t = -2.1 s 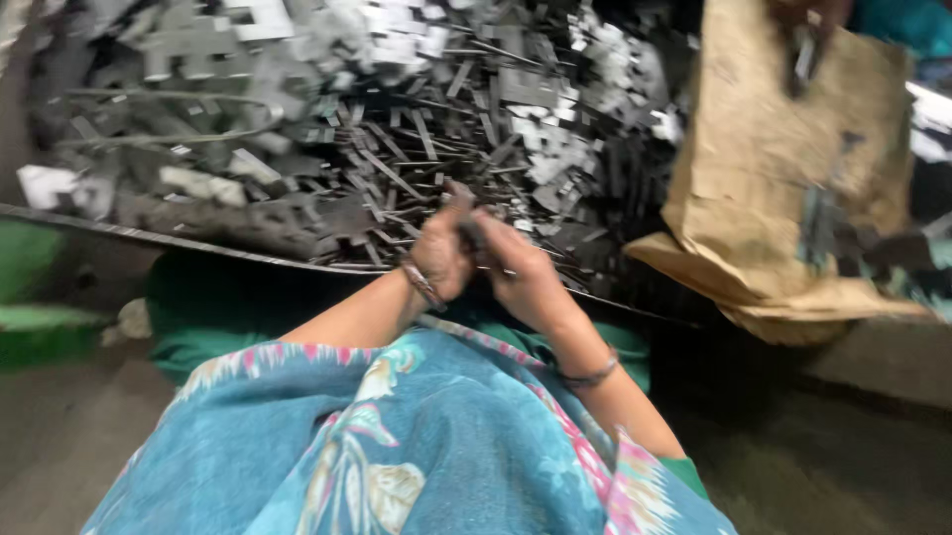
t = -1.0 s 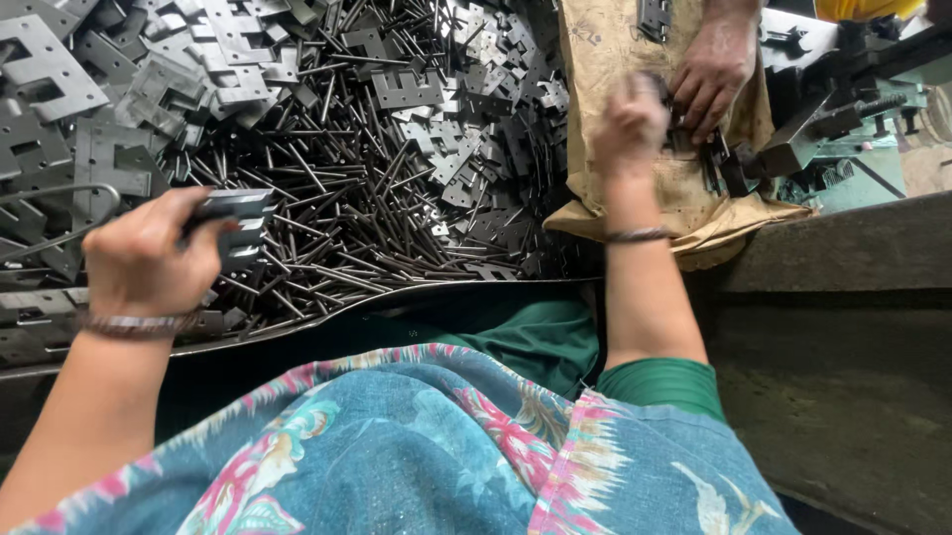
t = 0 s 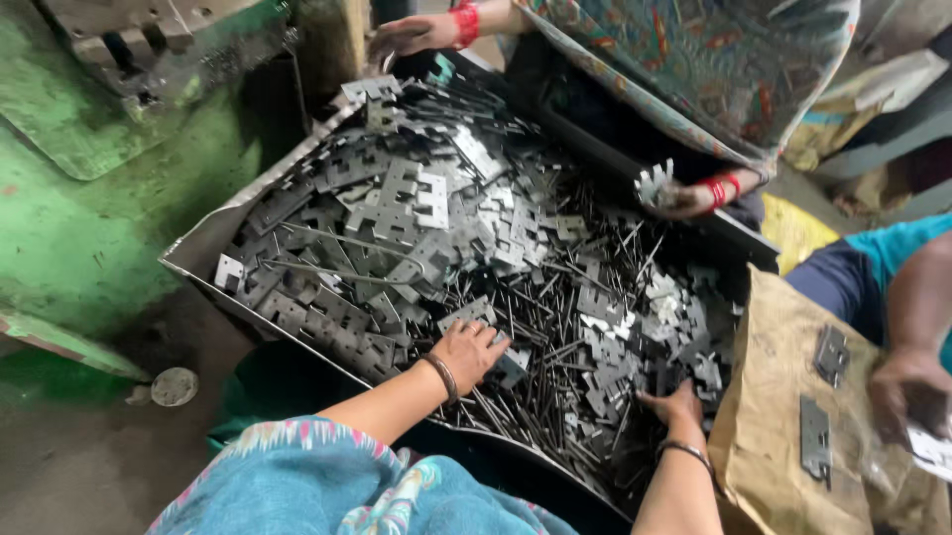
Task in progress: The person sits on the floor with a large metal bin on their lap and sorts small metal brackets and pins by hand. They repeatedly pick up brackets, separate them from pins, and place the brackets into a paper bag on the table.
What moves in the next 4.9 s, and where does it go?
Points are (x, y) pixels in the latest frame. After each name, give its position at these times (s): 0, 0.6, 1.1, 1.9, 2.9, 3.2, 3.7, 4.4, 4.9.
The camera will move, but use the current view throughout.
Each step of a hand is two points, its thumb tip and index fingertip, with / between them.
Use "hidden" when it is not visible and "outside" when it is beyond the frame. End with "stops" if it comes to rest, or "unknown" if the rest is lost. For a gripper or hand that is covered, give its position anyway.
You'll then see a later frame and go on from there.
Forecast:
notched metal bracket: (501, 357) (503, 344) (470, 351) (449, 327) (487, 367) (537, 375) (821, 434) (807, 440) (807, 440)
flat notched metal plate: hidden hidden hidden hidden (584, 384) (545, 371) (821, 434) (807, 440) (807, 440)
notched metal bracket: hidden hidden (520, 331) (520, 331) (520, 331) (520, 331) (520, 331) (472, 326) (471, 321)
left hand: (477, 374)/(502, 339) (478, 362)/(489, 358) (467, 354)/(469, 341) (455, 290)/(471, 295) (507, 347)/(522, 352) (545, 386)/(544, 370) (458, 340)/(454, 338) (438, 284)/(465, 304) (473, 338)/(462, 325)
right hand: (631, 392)/(690, 371) (658, 389)/(700, 387) (674, 396)/(693, 376) (569, 400)/(583, 368) (590, 410)/(598, 391) (559, 407)/(567, 377) (826, 458)/(845, 432) (500, 372)/(487, 336) (535, 336)/(539, 314)

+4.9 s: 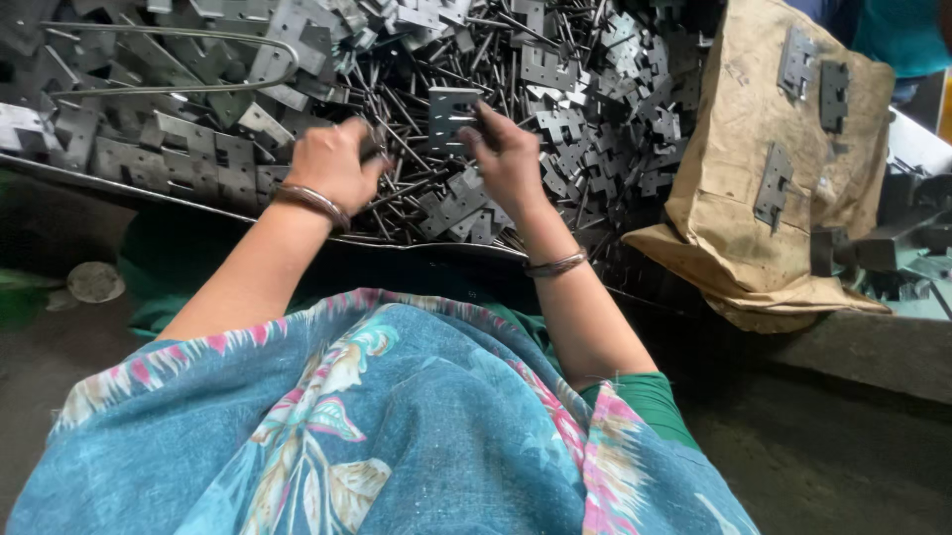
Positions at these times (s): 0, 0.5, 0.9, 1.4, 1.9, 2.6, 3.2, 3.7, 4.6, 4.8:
notched metal bracket: (369, 144) (400, 169) (355, 167) (436, 189) (861, 179) (804, 209) stops
flat notched metal plate: (454, 120) (476, 209) (602, 202) (438, 193) (859, 179) (804, 209) stops
notched metal bracket: hidden hidden hidden hidden hidden (406, 116) (397, 155) (415, 171) (818, 199) (762, 177)
flat notched metal plate: hidden hidden hidden hidden hidden hidden (522, 190) (544, 185) (818, 199) (762, 177)
left hand: (389, 162)/(371, 148) (409, 187)/(404, 175) (373, 143)/(390, 135) (415, 155)/(460, 167) (422, 138)/(404, 72) (382, 71)/(377, 44) (412, 158)/(412, 151) (438, 155)/(445, 140) (328, 80)/(319, 54) (384, 125)/(389, 123)
right hand: (469, 142)/(471, 110) (486, 225)/(467, 202) (627, 180)/(637, 144) (449, 221)/(446, 161) (833, 205)/(881, 175) (513, 210)/(514, 165) (519, 201)/(535, 144) (539, 198)/(559, 150) (771, 212)/(828, 166) (734, 203)/(767, 160)

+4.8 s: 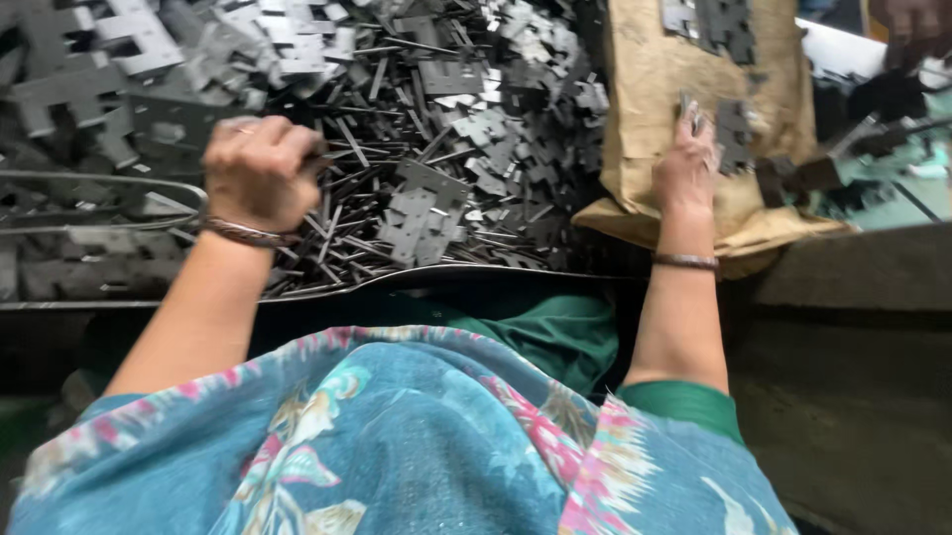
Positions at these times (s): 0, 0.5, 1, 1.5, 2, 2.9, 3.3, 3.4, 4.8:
notched metal bracket: (689, 119) (689, 140) (689, 140) (689, 140) (689, 140) hidden hidden hidden hidden
flat notched metal plate: (689, 119) (689, 140) (689, 140) (689, 140) (689, 140) hidden hidden hidden hidden
notched metal bracket: (305, 149) (337, 165) (346, 216) (373, 203) (403, 216) (739, 131) stops
flat notched metal plate: hidden (423, 221) (523, 171) (521, 207) (412, 218) (739, 131) stops
notched metal bracket: hidden hidden hidden hidden hidden (323, 96) (284, 109) (267, 155) (618, 109)
flat notched metal plate: hidden hidden hidden hidden hidden hidden (444, 177) (455, 177) (618, 109)
left hand: (300, 163)/(303, 160) (357, 180)/(348, 148) (356, 218)/(353, 197) (375, 225)/(388, 222) (397, 196)/(421, 193) (275, 104)/(280, 96) (314, 155)/(303, 96) (309, 164)/(310, 96) (285, 123)/(188, 72)
right hand: (676, 150)/(696, 100) (415, 260)/(396, 203) (561, 159)/(508, 161) (520, 204)/(527, 177) (412, 248)/(397, 202) (585, 146)/(596, 110) (457, 192)/(455, 159) (470, 182)/(467, 163) (603, 138)/(612, 101)

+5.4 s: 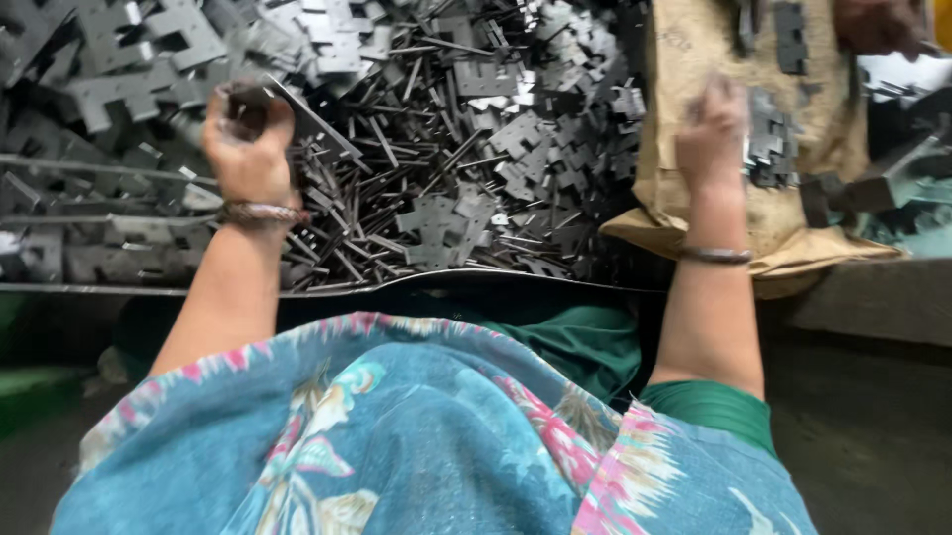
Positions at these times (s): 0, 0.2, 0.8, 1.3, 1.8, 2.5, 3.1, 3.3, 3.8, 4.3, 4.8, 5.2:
notched metal bracket: (729, 111) (743, 134) (743, 134) (743, 134) hidden hidden hidden hidden hidden hidden hidden hidden
flat notched metal plate: (729, 111) (743, 134) (743, 134) (743, 134) hidden hidden hidden hidden hidden hidden hidden hidden
notched metal bracket: (283, 107) (255, 132) (381, 185) (308, 127) (399, 225) (837, 105) (766, 114) (766, 114) hidden hidden hidden hidden
flat notched metal plate: hidden (433, 228) (419, 236) (511, 190) (412, 228) (836, 105) (766, 114) (766, 114) hidden hidden hidden hidden
notched metal bracket: hidden hidden hidden hidden hidden (294, 66) (376, 160) (387, 214) (355, 198) (333, 101) (383, 143) (366, 165)
flat notched metal plate: hidden hidden hidden hidden hidden hidden (458, 222) (435, 231) (466, 228) (466, 243) (536, 218) (521, 177)
left hand: (289, 97)/(272, 86) (261, 78)/(273, 60) (378, 186)/(375, 183) (341, 107)/(354, 112) (407, 179)/(445, 195) (308, 127)/(276, 109) (362, 198)/(375, 146) (381, 233)/(390, 201) (362, 196)/(371, 157) (361, 156)/(348, 105) (372, 148)/(384, 142) (400, 156)/(396, 141)
right hand: (700, 105)/(710, 72) (462, 223)/(456, 164) (430, 268)/(411, 196) (543, 172)/(546, 165) (441, 255)/(411, 195) (807, 129)/(849, 80) (497, 191)/(492, 145) (447, 239)/(445, 189) (483, 245)/(473, 226) (484, 252)/(476, 238) (570, 196)/(563, 197) (521, 192)/(530, 143)

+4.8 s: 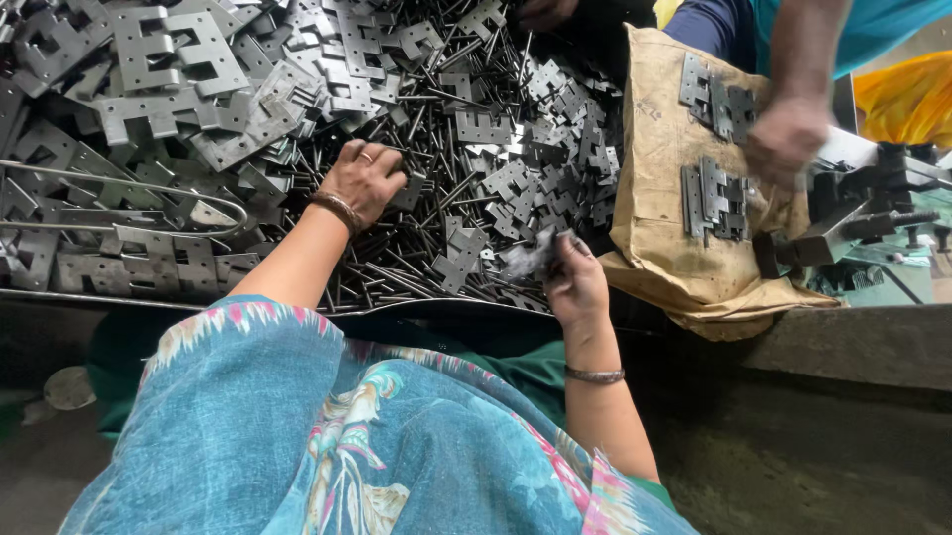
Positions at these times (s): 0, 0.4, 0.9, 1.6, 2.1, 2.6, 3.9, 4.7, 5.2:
notched metal bracket: (394, 181) (380, 199) (528, 192) (693, 190) (693, 190) (693, 190) hidden hidden hidden
flat notched metal plate: (533, 256) (522, 218) (528, 192) (693, 190) (693, 190) (693, 190) hidden hidden hidden
notched metal bracket: hidden hidden hidden (329, 146) (415, 223) (376, 192) (726, 180) stops
flat notched metal plate: hidden hidden hidden (475, 254) (476, 256) (527, 214) (726, 180) stops
notched metal bracket: hidden hidden hidden hidden hidden hidden (423, 165) (415, 196) (366, 198)
flat notched metal plate: hidden hidden hidden hidden hidden (466, 241) (466, 241) (462, 238) (538, 187)
left hand: (381, 185)/(393, 181) (409, 194)/(407, 180) (408, 203)/(371, 143) (343, 152)/(337, 132) (406, 221)/(410, 219) (398, 181)/(402, 175) (402, 169)/(410, 165) (405, 206)/(409, 197) (372, 167)/(383, 159)
right hand: (562, 239)/(556, 239) (520, 232)/(529, 190) (544, 212)/(540, 177) (530, 236)/(524, 193) (486, 261)/(488, 219) (548, 196)/(555, 183) (578, 178)/(577, 151) (460, 252)/(467, 216) (554, 199)/(563, 181)

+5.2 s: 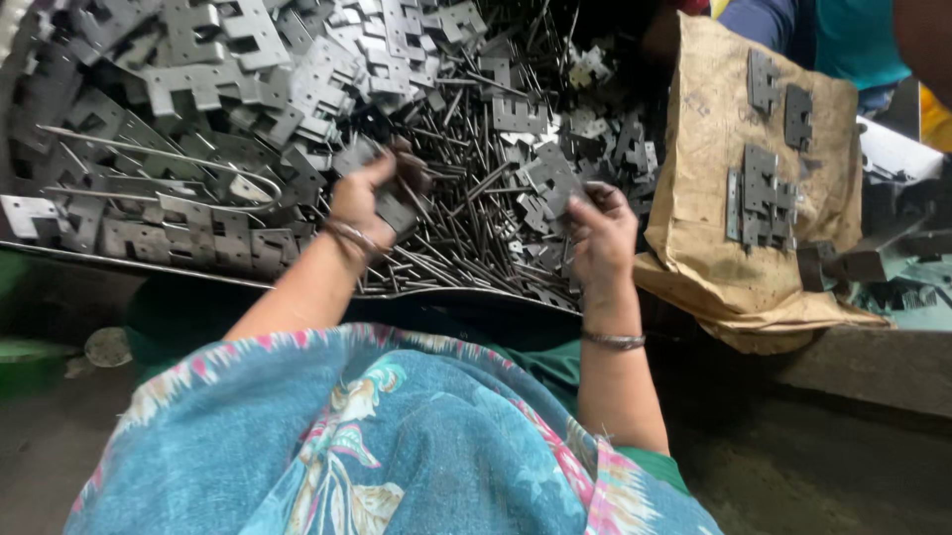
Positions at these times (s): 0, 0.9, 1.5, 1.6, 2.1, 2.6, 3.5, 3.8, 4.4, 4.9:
notched metal bracket: (379, 186) (806, 165) (750, 154) (754, 145) (745, 159) (745, 159) (745, 159) (745, 159) hidden hidden
flat notched metal plate: (559, 181) (799, 165) (747, 154) (752, 145) (745, 159) (745, 159) (745, 159) (745, 159) hidden hidden
notched metal bracket: hidden (373, 100) (428, 237) (419, 231) (426, 227) (415, 258) (352, 176) (439, 232) (558, 215) (794, 142)
flat notched metal plate: hidden hidden hidden hidden (546, 172) (527, 203) (549, 243) (514, 202) (558, 215) (794, 142)
notched metal bracket: hidden hidden hidden hidden (335, 88) (335, 88) (335, 88) (335, 88) (328, 70) (415, 230)
left hand: (389, 152)/(400, 144) (372, 131)/(358, 120) (424, 257)/(422, 214) (427, 233)/(431, 184) (415, 235)/(413, 222) (407, 252)/(406, 251) (346, 139)/(363, 147) (432, 201)/(458, 196) (339, 129)/(338, 126) (376, 235)/(373, 216)
right hand: (576, 195)/(587, 176) (775, 190)/(818, 161) (729, 173)/(746, 148) (715, 160)/(731, 136) (533, 224)/(530, 191) (552, 208)/(550, 202) (553, 228)/(547, 217) (504, 227)/(527, 163) (574, 241)/(559, 195) (772, 175)/(816, 131)

